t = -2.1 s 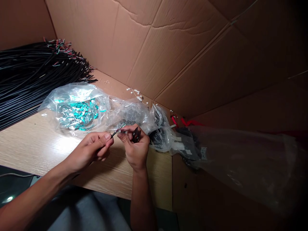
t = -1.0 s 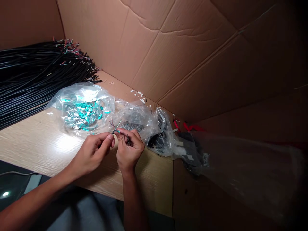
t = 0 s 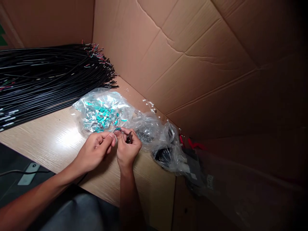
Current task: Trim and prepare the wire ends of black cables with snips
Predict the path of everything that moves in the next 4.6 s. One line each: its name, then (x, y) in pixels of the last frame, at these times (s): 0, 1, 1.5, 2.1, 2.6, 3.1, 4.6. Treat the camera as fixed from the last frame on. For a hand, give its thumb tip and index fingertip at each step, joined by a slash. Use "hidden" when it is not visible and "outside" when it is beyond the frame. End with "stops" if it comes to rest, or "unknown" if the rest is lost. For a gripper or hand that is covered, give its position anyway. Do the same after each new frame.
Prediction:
black cable with exposed wire ends: (114, 132) (93, 133) (94, 131) (95, 132) (96, 132) (97, 130) (99, 133)
small black snips: (129, 138) (121, 130) (117, 126) (119, 126) (119, 125) (120, 125) (121, 127)
left hand: (117, 134)/(111, 148) (107, 122)/(100, 134) (106, 122)/(100, 131) (107, 121)/(103, 132) (108, 120)/(104, 130) (110, 124)/(109, 132) (111, 128)/(109, 136)

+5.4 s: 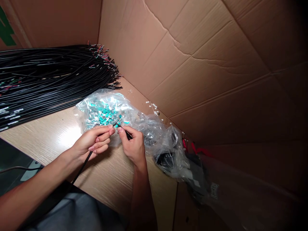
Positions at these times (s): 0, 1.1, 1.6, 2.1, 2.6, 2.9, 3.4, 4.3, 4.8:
black cable with exposed wire ends: (103, 135) (104, 135) (103, 134) (103, 135) (103, 136) (103, 136) (104, 137) (104, 138) (110, 147)
small black snips: (125, 131) (126, 131) (124, 131) (125, 133) (123, 134) (124, 134) (124, 134) (131, 130) (145, 139)
left hand: (113, 127)/(110, 134) (109, 128)/(106, 129) (109, 127)/(105, 128) (108, 128)/(100, 128) (108, 127)/(101, 129) (109, 128)/(101, 129) (110, 129)/(102, 129) (110, 130)/(101, 133) (120, 144)/(122, 146)
right hand: (119, 128)/(116, 134) (121, 129)/(116, 133) (119, 129)/(115, 133) (121, 131)/(117, 135) (120, 132)/(116, 136) (120, 132)/(116, 135) (120, 132)/(116, 135) (133, 131)/(122, 134) (136, 135)/(132, 134)

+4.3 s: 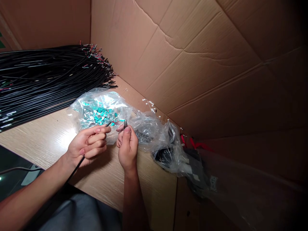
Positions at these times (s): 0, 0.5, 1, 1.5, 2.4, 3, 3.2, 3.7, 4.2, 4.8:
black cable with exposed wire ends: (98, 136) (105, 144) (107, 145) (106, 146) (101, 132) (99, 129) stops
small black snips: (126, 126) (139, 134) (139, 135) (142, 139) (128, 129) (120, 128) stops
left hand: (105, 128)/(95, 131) (114, 140)/(117, 143) (114, 139)/(118, 135) (120, 144)/(123, 149) (113, 130)/(115, 135) (112, 125)/(110, 134) (111, 124)/(110, 132) (109, 122)/(109, 129) (111, 122)/(110, 129) (112, 123)/(111, 128)
right hand: (127, 127)/(117, 132) (130, 131)/(127, 131) (127, 132)/(126, 133) (132, 133)/(129, 139) (129, 129)/(121, 131) (115, 127)/(111, 127) (115, 126)/(111, 130) (113, 123)/(108, 127) (113, 123)/(109, 127) (115, 124)/(113, 129)

